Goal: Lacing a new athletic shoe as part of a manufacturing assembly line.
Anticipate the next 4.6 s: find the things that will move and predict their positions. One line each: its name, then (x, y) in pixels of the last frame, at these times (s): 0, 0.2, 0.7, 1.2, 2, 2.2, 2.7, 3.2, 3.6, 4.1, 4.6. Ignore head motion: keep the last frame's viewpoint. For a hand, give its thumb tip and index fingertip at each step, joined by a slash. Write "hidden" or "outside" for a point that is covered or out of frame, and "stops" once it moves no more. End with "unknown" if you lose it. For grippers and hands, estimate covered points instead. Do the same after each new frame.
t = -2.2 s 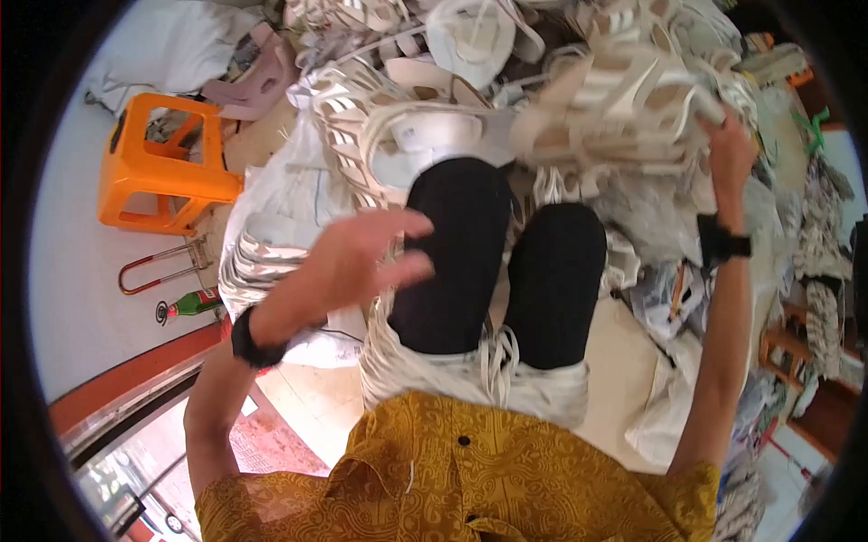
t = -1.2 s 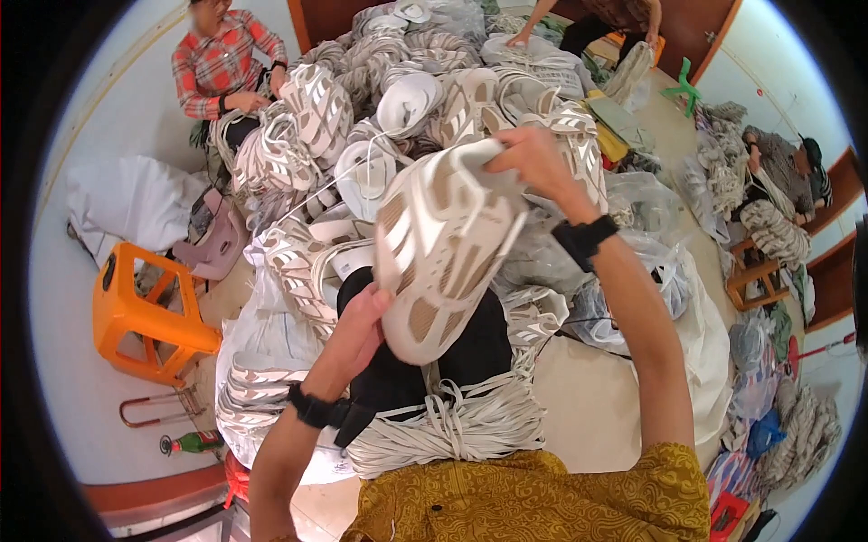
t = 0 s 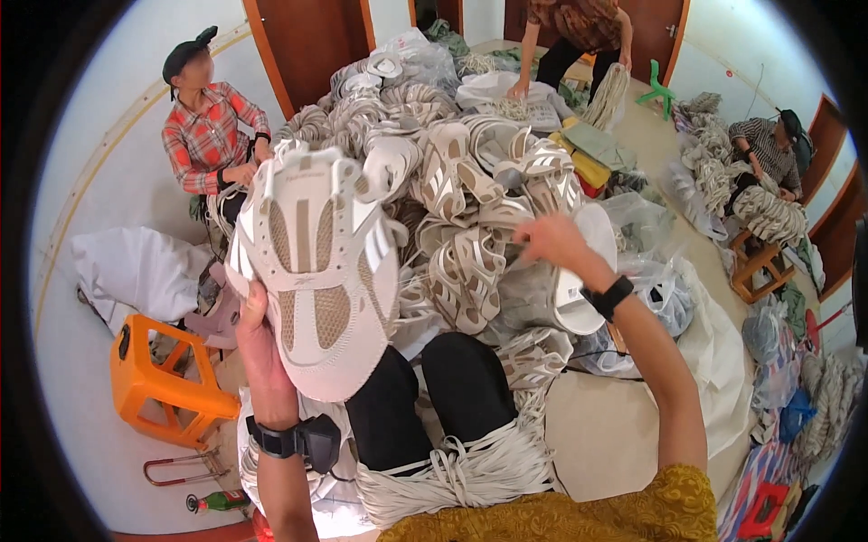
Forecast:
beige and white athletic shoe upper: (315, 271) (301, 274) (309, 273) (475, 351) (475, 377) (467, 390) (474, 382) (465, 384) (464, 382) (461, 372) (461, 372)
flat off-white shoelace: hidden hidden hidden hidden hidden hidden hidden hidden (538, 408) (691, 311) (543, 412)
left hand: (252, 284)/(269, 258) (238, 301)/(248, 272) (264, 288)/(268, 264) (412, 314)/(423, 337) (466, 371)/(457, 338) (460, 378)/(452, 344) (458, 378)/(454, 337) (445, 375)/(444, 337) (438, 368)/(440, 335) (562, 470)/(556, 455) (503, 455)/(503, 470)
right hand: (525, 247)/(522, 239) (529, 286)/(534, 289) (533, 281)/(537, 285) (453, 359)/(460, 356) (450, 431)/(446, 415) (587, 178)/(606, 144) (527, 360)/(516, 322) (551, 412)/(545, 400) (541, 414)/(542, 411) (737, 283)/(732, 279) (590, 375)/(578, 334)

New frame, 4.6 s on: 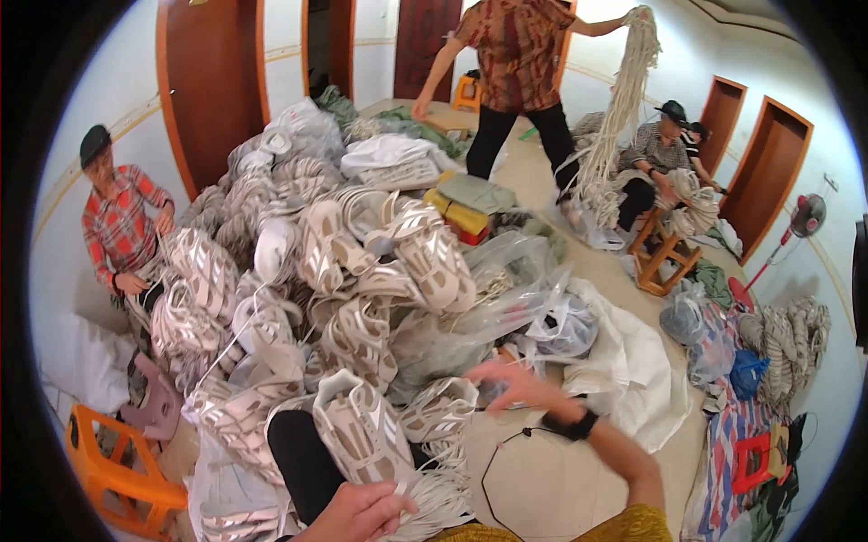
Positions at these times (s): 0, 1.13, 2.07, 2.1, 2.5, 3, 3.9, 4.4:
flat off-white shoelace: (441, 454) (425, 443) (382, 475) (379, 477) (381, 466) (422, 452) (381, 457) (387, 456)
left hand: (399, 497)/(409, 511) (326, 483)/(325, 498) (378, 469)/(399, 474) (378, 465)/(399, 469) (402, 477)/(408, 473) (436, 480)/(443, 489) (415, 512)/(406, 484) (419, 513)/(408, 483)
right hand: (489, 412)/(468, 377) (510, 376)/(505, 355) (399, 490)/(399, 484) (397, 496)/(393, 491) (377, 472)/(368, 472) (404, 419)/(390, 419) (398, 455)/(393, 449) (404, 448)/(404, 446)

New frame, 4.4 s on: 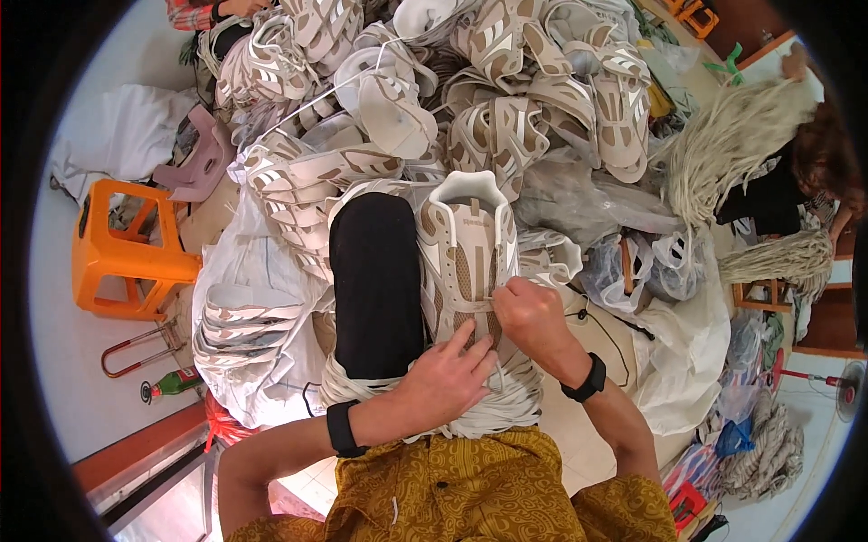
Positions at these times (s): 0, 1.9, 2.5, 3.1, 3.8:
flat off-white shoelace: (477, 306) (464, 305) (465, 291) (456, 290) (449, 290)
left hand: (482, 395)/(492, 355) (471, 363)/(474, 334) (447, 304)/(452, 295) (443, 301)/(441, 293) (440, 301)/(423, 296)
right hand: (504, 305)/(506, 304) (474, 293)/(471, 291) (469, 300)/(470, 286) (465, 293)/(466, 280) (461, 297)/(458, 278)

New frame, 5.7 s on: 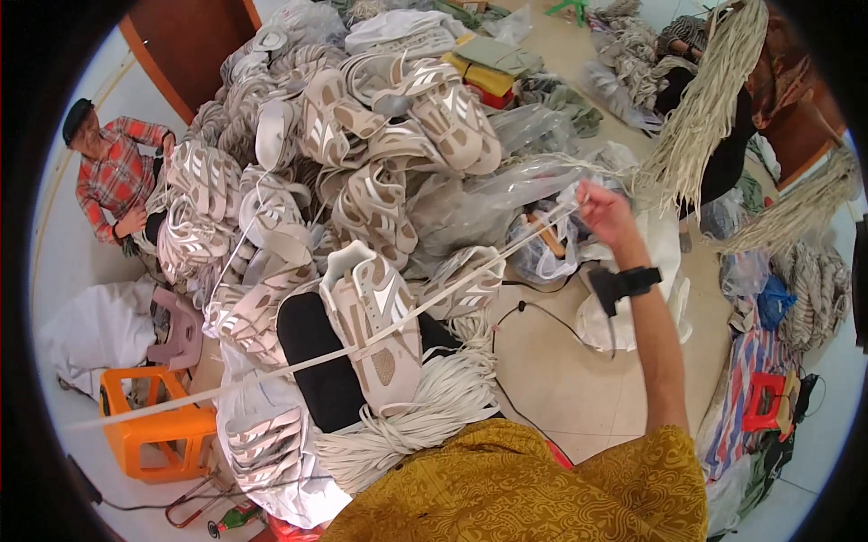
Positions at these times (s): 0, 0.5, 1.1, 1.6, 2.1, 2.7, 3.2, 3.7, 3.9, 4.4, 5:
flat off-white shoelace: (369, 343) (378, 338) (292, 540) (111, 490) (182, 522) outside (359, 390) (370, 347) (364, 349) (375, 345) (375, 347)
right hand: (589, 188)/(580, 180) (722, 3)/outside unknown

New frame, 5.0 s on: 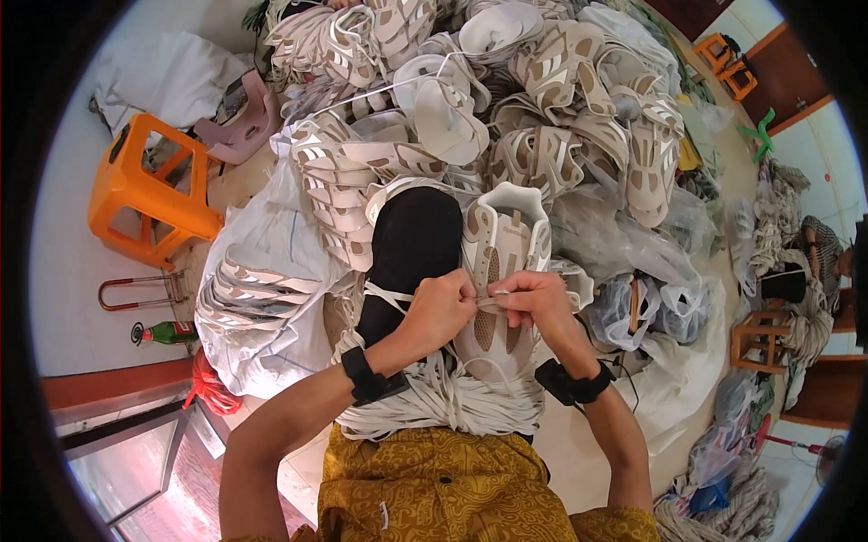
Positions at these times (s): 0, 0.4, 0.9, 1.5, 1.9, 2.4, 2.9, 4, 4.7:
flat off-white shoelace: (486, 301) (480, 298) (480, 296) (470, 300) (474, 302) (476, 303) (469, 303) (503, 309) (505, 310)
left hand: (468, 300)/(467, 298) (463, 297)/(463, 291) (464, 305)/(462, 280) (457, 303)/(453, 293) (459, 300)/(453, 298) (458, 306)/(456, 296) (452, 304)/(455, 292) (512, 286)/(498, 294) (515, 295)/(501, 307)
right hand: (500, 296)/(494, 293) (490, 294)/(487, 296) (489, 286)/(487, 291) (479, 291)/(477, 287) (482, 298)/(482, 291) (486, 295)/(487, 290) (481, 297)/(480, 289) (521, 319)/(517, 323) (513, 324)/(514, 323)

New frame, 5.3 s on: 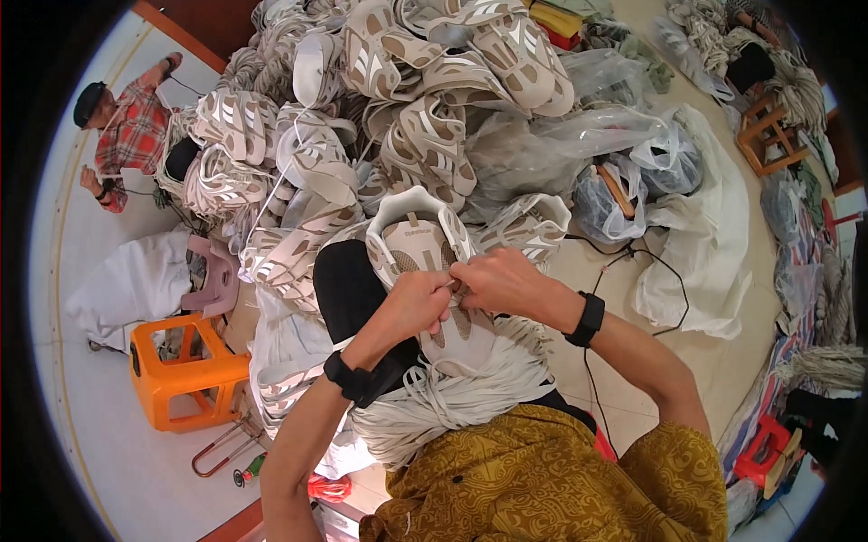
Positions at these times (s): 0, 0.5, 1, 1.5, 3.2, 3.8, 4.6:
flat off-white shoelace: (453, 294) (449, 297) (434, 298) (431, 292) (377, 278) (417, 289) (410, 234)
left hand: (444, 288)/(453, 300) (453, 284)/(446, 299) (412, 266)/(411, 276) (422, 255)/(446, 255) unknown
right hand: (467, 293)/(466, 276) (471, 293)/(480, 287) (460, 294)/(461, 278) (435, 271)/(438, 261) (371, 191)/(374, 214) (390, 179)/(395, 195) (348, 59)/(346, 64)

